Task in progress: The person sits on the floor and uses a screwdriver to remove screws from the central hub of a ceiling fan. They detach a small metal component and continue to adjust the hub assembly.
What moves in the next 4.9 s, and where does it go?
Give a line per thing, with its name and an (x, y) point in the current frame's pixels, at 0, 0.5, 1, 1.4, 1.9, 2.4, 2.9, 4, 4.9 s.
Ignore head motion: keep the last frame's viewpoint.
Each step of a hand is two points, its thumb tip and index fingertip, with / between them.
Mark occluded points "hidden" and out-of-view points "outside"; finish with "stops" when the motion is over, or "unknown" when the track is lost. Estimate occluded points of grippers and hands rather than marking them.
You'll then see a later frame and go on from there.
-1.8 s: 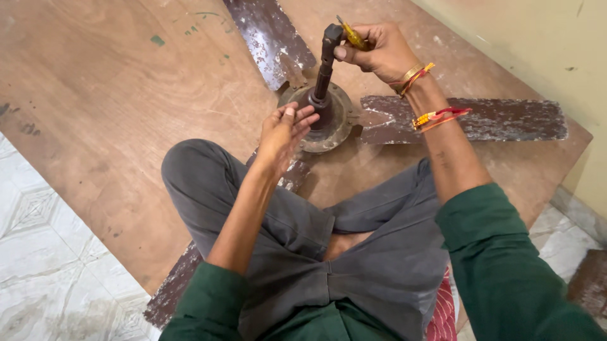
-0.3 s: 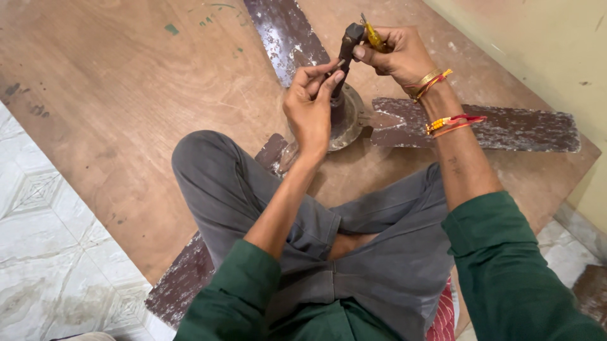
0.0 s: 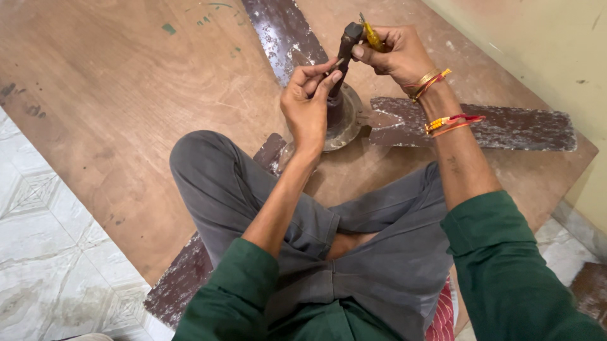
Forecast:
yellow screwdriver: (371, 35) (369, 35) (386, 55) (374, 62) (380, 67) (380, 70) (397, 83) (416, 90) (376, 36)
brown ceiling fan with downrod: (328, 114) (327, 114) (330, 114) (335, 115) (335, 118) (335, 115) (338, 113) (351, 118) (341, 114)
small metal nut: hidden hidden hidden hidden hidden hidden (369, 87) (390, 95) (348, 45)
left hand: (335, 72)/(330, 67) (339, 68)/(336, 61) (342, 71)/(339, 60) (347, 74)/(343, 64) (347, 78)/(344, 71) (356, 80)/(358, 42) (355, 72)/(354, 39) (349, 51)/(347, 32) (340, 57)/(334, 40)
right hand: (354, 51)/(350, 46) (353, 53)/(351, 49) (367, 63)/(364, 52) (354, 68)/(355, 58) (361, 70)/(359, 63) (362, 72)/(360, 60) (376, 86)/(373, 81) (397, 90)/(395, 88) (355, 49)/(351, 41)

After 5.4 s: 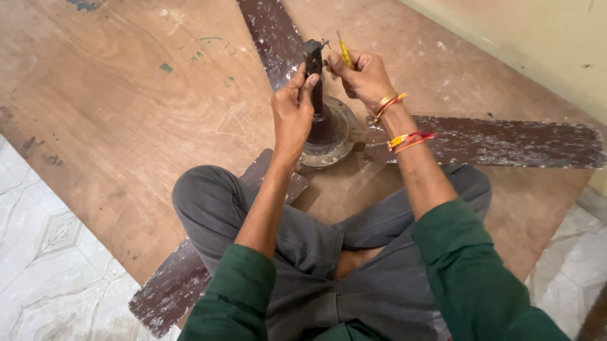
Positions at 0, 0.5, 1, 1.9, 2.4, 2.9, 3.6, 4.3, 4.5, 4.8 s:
yellow screwdriver: (345, 54) (367, 80) (370, 79) (365, 73) (368, 78) (371, 82) (370, 84) (366, 74) (367, 79) (367, 55)
right hand: (335, 56)/(335, 71) (355, 67)/(325, 67) (360, 65)/(328, 66) (355, 61)/(322, 61) (356, 63)/(322, 64) (359, 66)/(328, 66) (355, 69)/(326, 68) (353, 63)/(325, 64) (355, 65)/(331, 69) (344, 51)/(336, 58)

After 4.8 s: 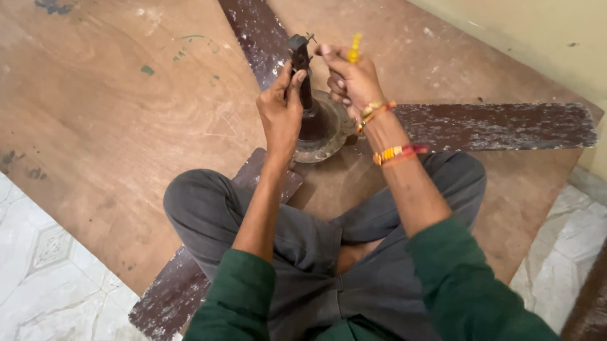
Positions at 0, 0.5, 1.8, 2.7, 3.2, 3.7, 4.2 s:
yellow screwdriver: (354, 52) (337, 51) (343, 61) (333, 57) (338, 58) (335, 52) (336, 52)
left hand: (302, 74)/(293, 58) (305, 77)/(294, 60) (303, 75)/(294, 58) (304, 77)/(297, 69) (290, 71)/(291, 74) stops
right hand: (330, 49)/(322, 56) (314, 55)/(313, 60) (317, 56)/(311, 61) (313, 55)/(316, 76) (313, 57)/(308, 61) (312, 58)/(326, 73) (311, 56)/(325, 71)

